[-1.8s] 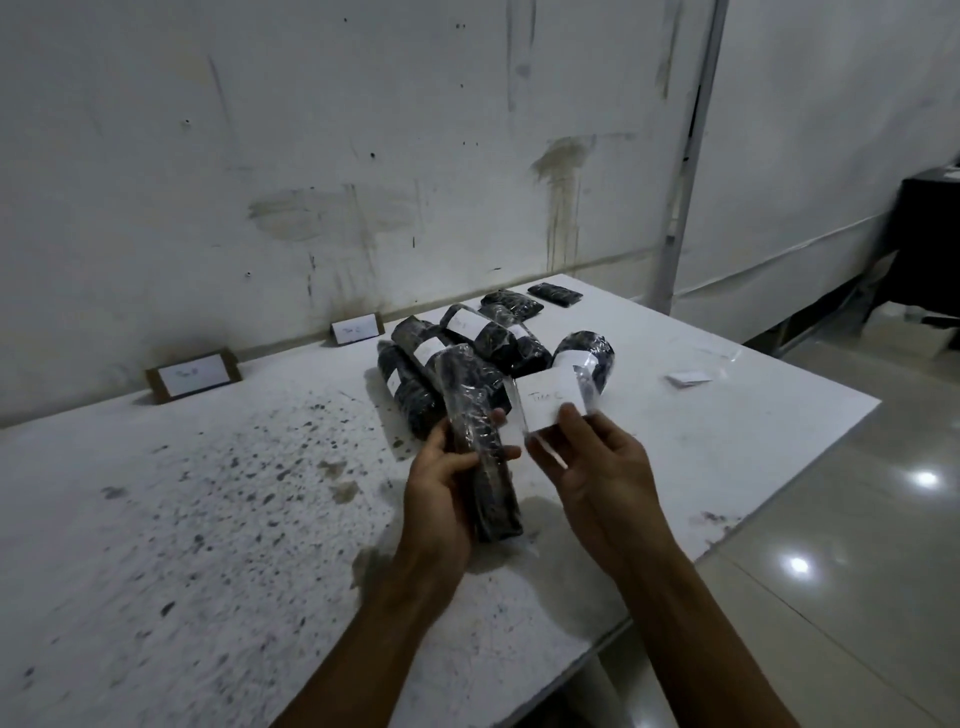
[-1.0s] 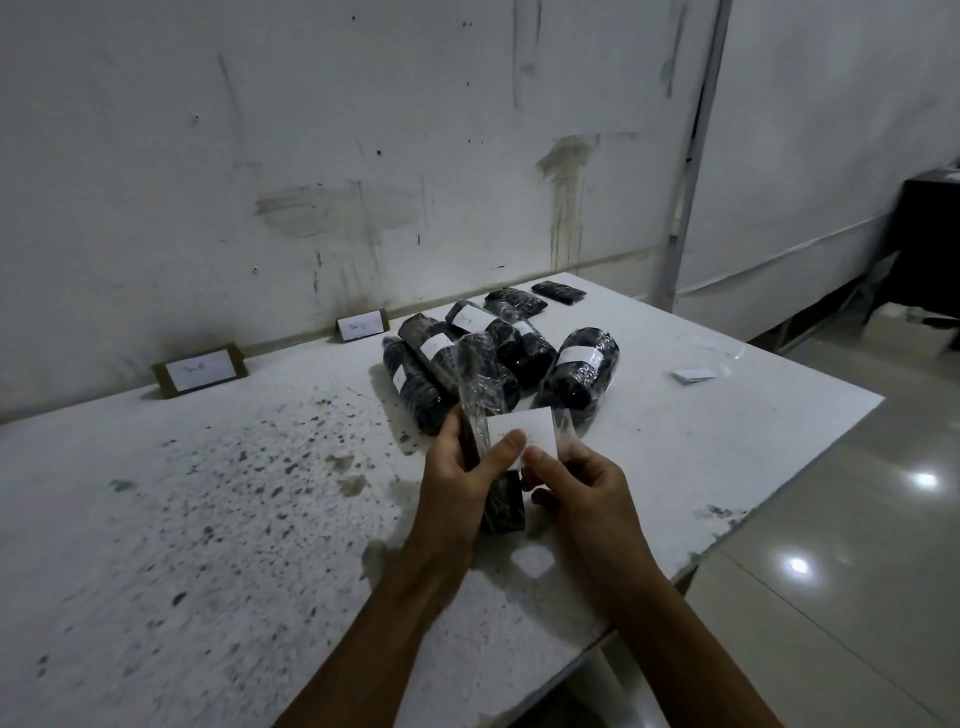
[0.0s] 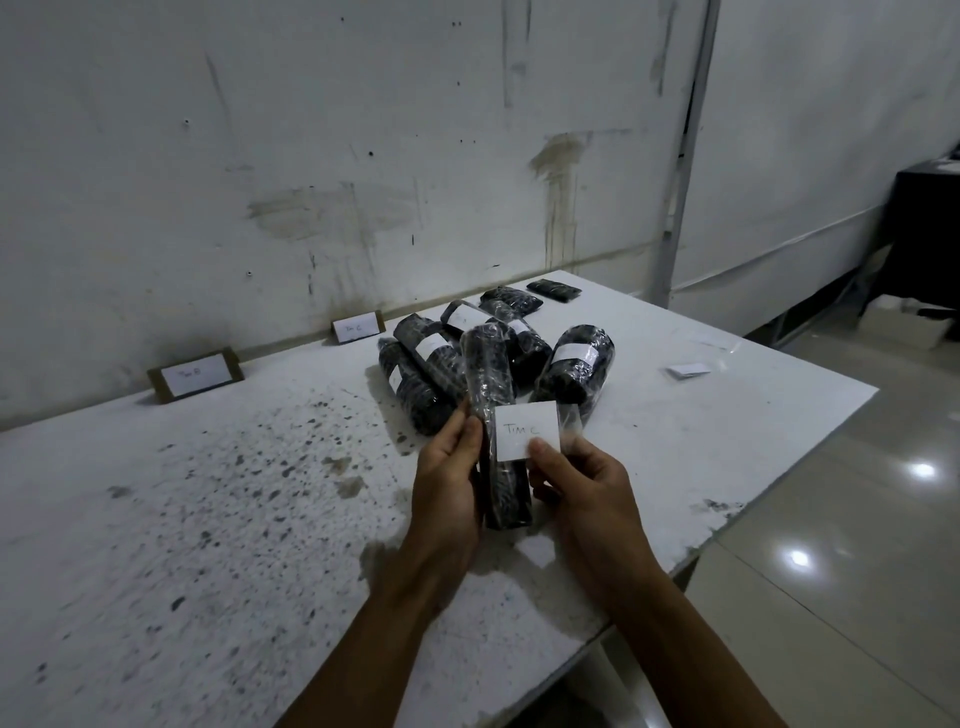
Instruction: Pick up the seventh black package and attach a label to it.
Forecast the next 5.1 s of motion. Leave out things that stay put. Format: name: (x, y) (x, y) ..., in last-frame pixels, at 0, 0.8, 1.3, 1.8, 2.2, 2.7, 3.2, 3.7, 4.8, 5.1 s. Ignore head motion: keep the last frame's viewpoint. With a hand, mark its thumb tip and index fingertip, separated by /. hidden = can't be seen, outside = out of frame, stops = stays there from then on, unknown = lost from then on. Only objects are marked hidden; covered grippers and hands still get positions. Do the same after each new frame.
long slim black wrapped package: (497, 426) (494, 436) (486, 435) (500, 428) (477, 442) (488, 437) (499, 431) (502, 432) (479, 446) (484, 448)
white handwritten paper label: (526, 431) (510, 441) (503, 441) (525, 433) (495, 450) (505, 442) (502, 437) (493, 435) (466, 444) (465, 439)
left hand: (477, 419)/(492, 399) (472, 407)/(506, 418) (456, 399)/(494, 417) (498, 428)/(513, 410) (453, 403)/(490, 428) (498, 423)/(493, 427) (525, 436)/(516, 425) (507, 424)/(525, 431) (507, 416)/(512, 461) (492, 402)/(521, 466)
right hand: (531, 439)/(520, 449) (526, 450)/(515, 467) (517, 450)/(508, 471) (532, 444)/(516, 456) (506, 456)/(500, 479) (513, 453)/(508, 472) (515, 454)/(506, 474) (515, 457)/(506, 466) (490, 475)/(512, 477) (486, 464)/(508, 423)

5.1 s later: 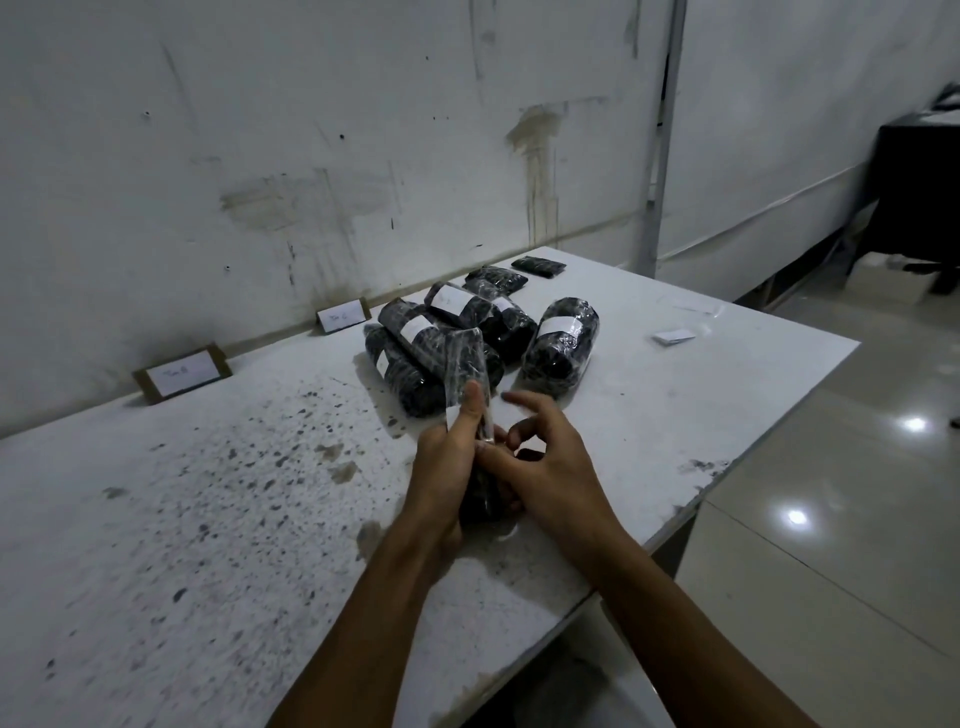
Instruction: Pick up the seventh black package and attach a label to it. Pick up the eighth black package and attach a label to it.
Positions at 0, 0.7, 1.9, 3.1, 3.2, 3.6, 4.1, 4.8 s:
long slim black wrapped package: (473, 425) (482, 433) (477, 430) (452, 327) (453, 328) (431, 432) stops
white handwritten paper label: (453, 417) hidden (463, 435) (433, 316) (436, 314) (424, 310) stops
left hand: (476, 378)/(510, 440) (466, 383)/(511, 444) (449, 383)/(517, 425) (390, 378)/(414, 370) (398, 376)/(422, 368) (388, 281)/(410, 281) (374, 300)/(351, 319) (378, 304)/(354, 308)
right hand: (475, 440)/(495, 399) (454, 480)/(514, 319) (460, 431)/(509, 328) (468, 330)/(482, 323) (463, 338)/(482, 325) (520, 287)/(529, 287) (570, 256)/(571, 270) (525, 278)/(510, 277)

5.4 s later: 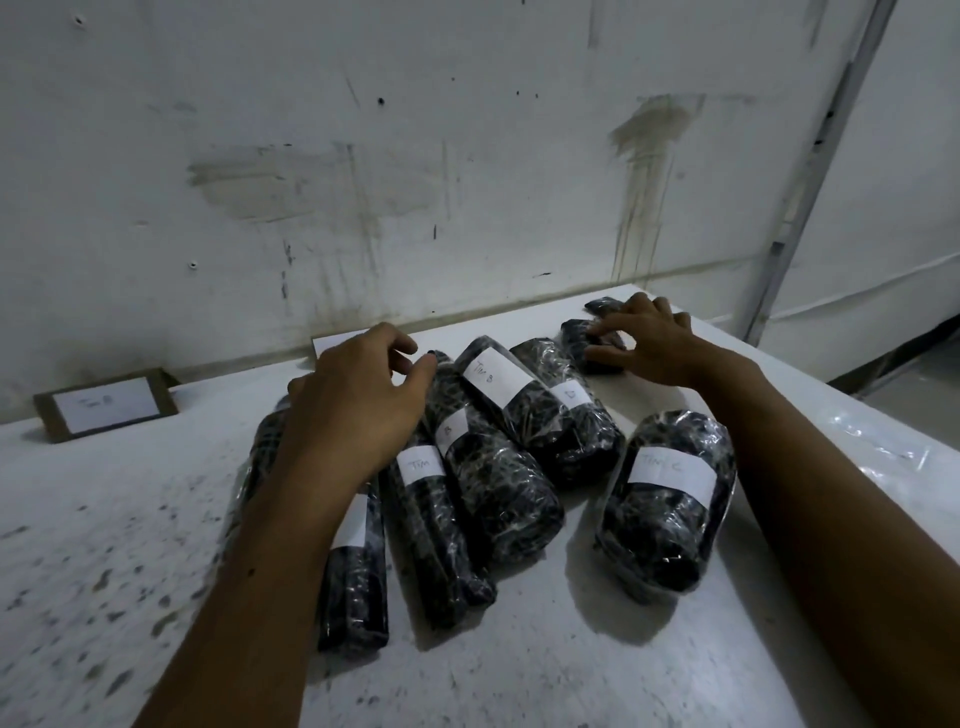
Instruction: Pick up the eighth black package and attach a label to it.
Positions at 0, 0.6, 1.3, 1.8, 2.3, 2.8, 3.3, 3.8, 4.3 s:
flat rectangular black wrapped package: (591, 345) (653, 370) (666, 342) (662, 368) (670, 357) (677, 356) (670, 350) (614, 319) (474, 293)
white handwritten paper label: (854, 496) (854, 496) (854, 496) (854, 496) (854, 496) (849, 469) (837, 440) (804, 331) (635, 251)
left hand: (428, 345)/(416, 346) (498, 338)/(482, 342) (642, 328)/(574, 266) (653, 342)/(625, 307) (650, 326)/(629, 290) (657, 322)/(639, 290) (649, 319)/(633, 282) (594, 285)/(582, 264) (456, 241)/(444, 232)
right hand: (588, 354)/(588, 337) (635, 402)/(654, 360) (741, 280)/(641, 316) (785, 391)/(771, 412) (884, 502)/(799, 452) (826, 482)/(805, 450) (805, 445)/(796, 441) (778, 320)/(784, 324) (642, 209)/(634, 227)

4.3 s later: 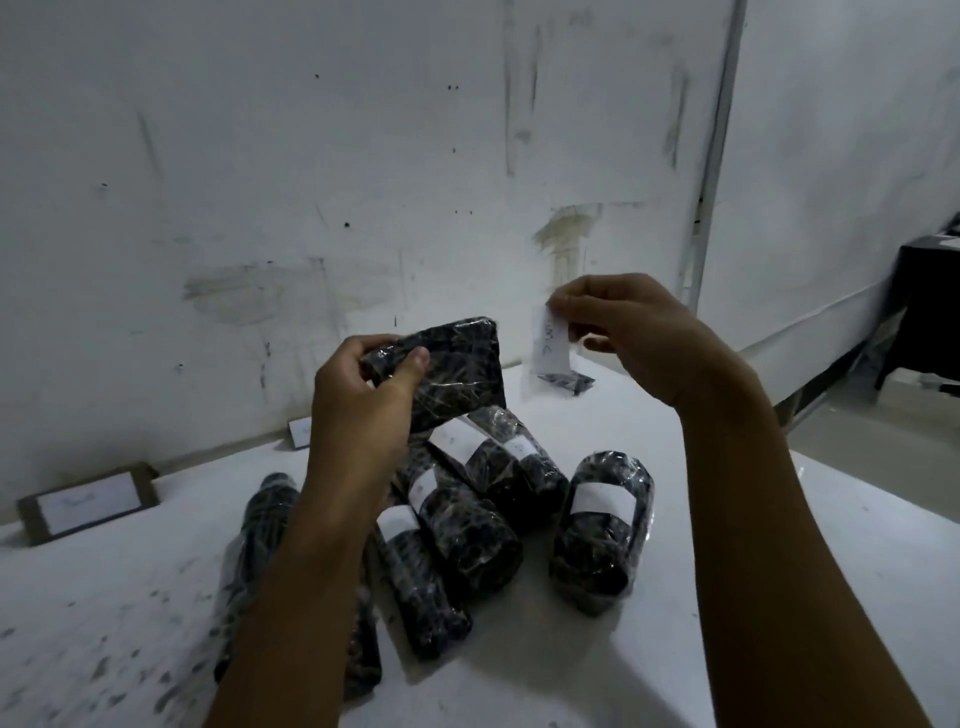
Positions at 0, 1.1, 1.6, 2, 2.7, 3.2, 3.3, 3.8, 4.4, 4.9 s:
flat rectangular black wrapped package: (438, 374) (412, 380) (420, 377) (418, 367) (427, 359) (417, 360) (408, 361) (390, 338) (378, 310) (374, 305)
white handwritten paper label: (550, 336) (434, 372) (416, 371) (418, 367) (420, 352) (401, 352) (395, 356) (376, 337) (371, 313) (363, 307)
left hand: (422, 337)/(412, 331) (374, 358)/(393, 329) (377, 320)/(411, 330) (396, 336)/(402, 314) (381, 318)/(404, 305) (334, 308)/(381, 308) (325, 317)/(371, 314) (308, 313)/(332, 304) (343, 307)/(334, 273) (299, 314)/(269, 254)
right hand: (553, 307)/(548, 320) (437, 360)/(426, 303) (411, 354)/(414, 308) (410, 345)/(415, 297) (408, 336)/(417, 289) (394, 340)/(403, 274) (386, 348)/(396, 280) (387, 365)/(422, 260) (419, 316)/(423, 232) (435, 297)/(427, 228)

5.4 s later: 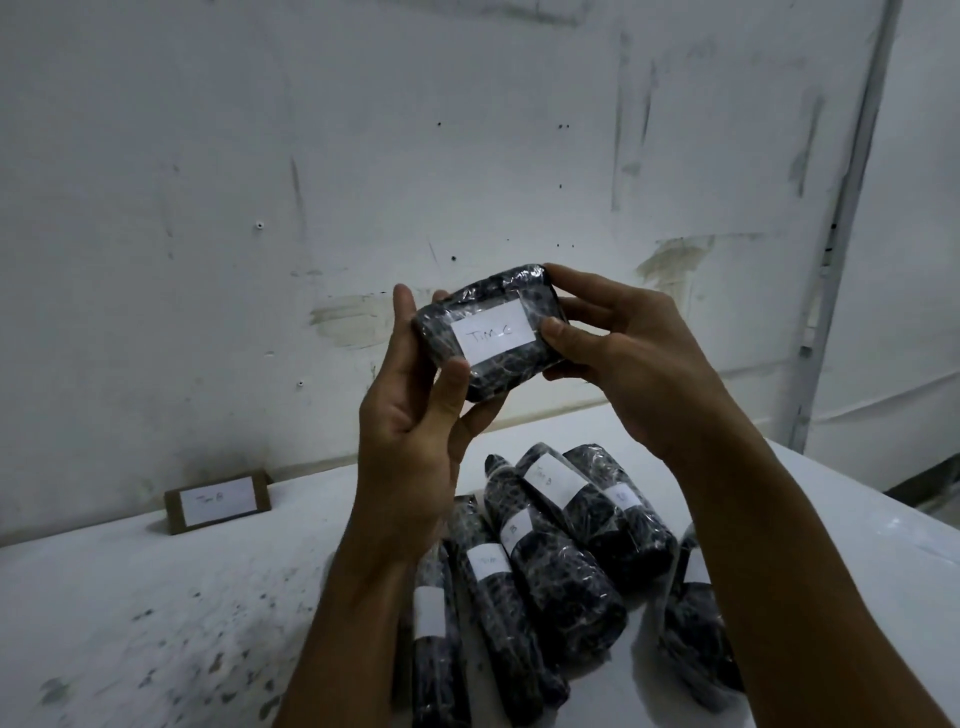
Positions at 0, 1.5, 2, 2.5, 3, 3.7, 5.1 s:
flat rectangular black wrapped package: (490, 332) (477, 374) (472, 374) (481, 381) (485, 383) (464, 384) (460, 354)
white handwritten paper label: (494, 332) (476, 405) (479, 396) (493, 396) (480, 397) (455, 395) (446, 357)
left hand: (459, 353)/(401, 289) (481, 354)/(458, 331) (478, 347)/(461, 333) (484, 350)/(481, 331) (447, 335)/(494, 364) (411, 341)/(454, 368) (397, 344)/(397, 324)
right hand: (545, 328)/(543, 270) (483, 365)/(484, 286) (494, 324)/(487, 287) (518, 298)/(522, 367) (495, 330)/(515, 375) (433, 429)/(463, 348) (511, 314)/(509, 291)

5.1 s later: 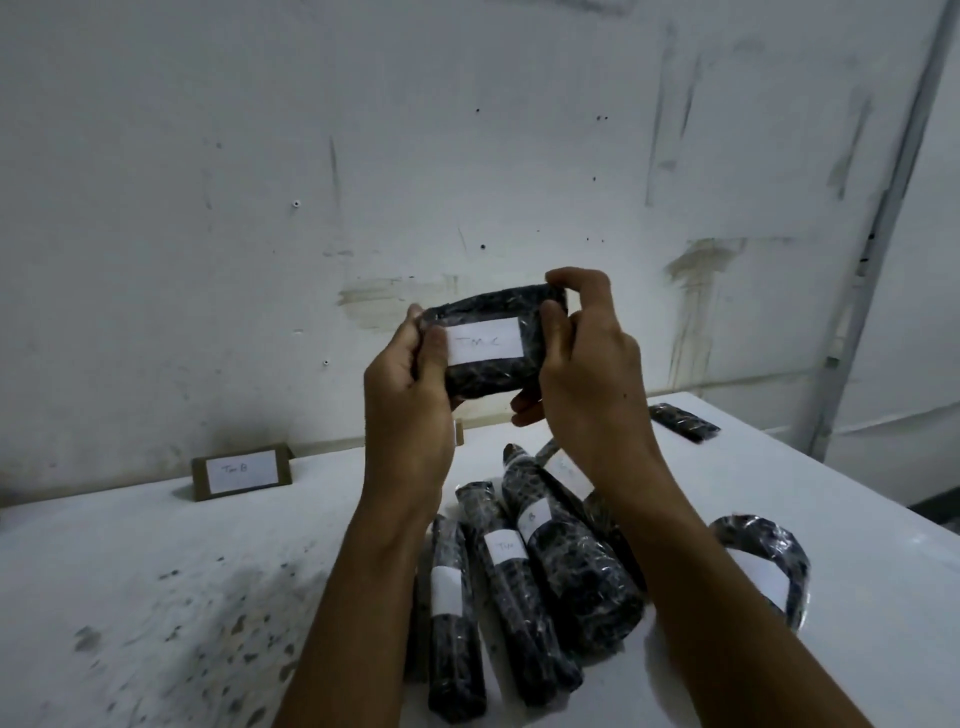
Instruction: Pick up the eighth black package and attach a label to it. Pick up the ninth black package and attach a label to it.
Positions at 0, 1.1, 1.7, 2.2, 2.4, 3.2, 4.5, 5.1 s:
flat rectangular black wrapped package: (492, 341) (499, 518) (479, 543) (463, 532) stops
white handwritten paper label: (483, 341) (493, 501) (481, 527) (476, 522) stops
small thin black wrapped package: (684, 422) (684, 422) (684, 422) (684, 422) (684, 422) (714, 421) outside (865, 719)
left hand: (433, 326)/(431, 307) (502, 439)/(486, 455) (511, 470)/(495, 473) (597, 423)/(598, 417) (659, 416)/(654, 412) (665, 434)/(655, 431) outside (746, 664)/(789, 712)
right hand: (549, 302)/(548, 279) (566, 409)/(571, 425) (593, 417)/(590, 427) (725, 405)/(716, 413) (738, 431)/(732, 436) (736, 436)/(730, 435) (939, 640)/(858, 686) outside

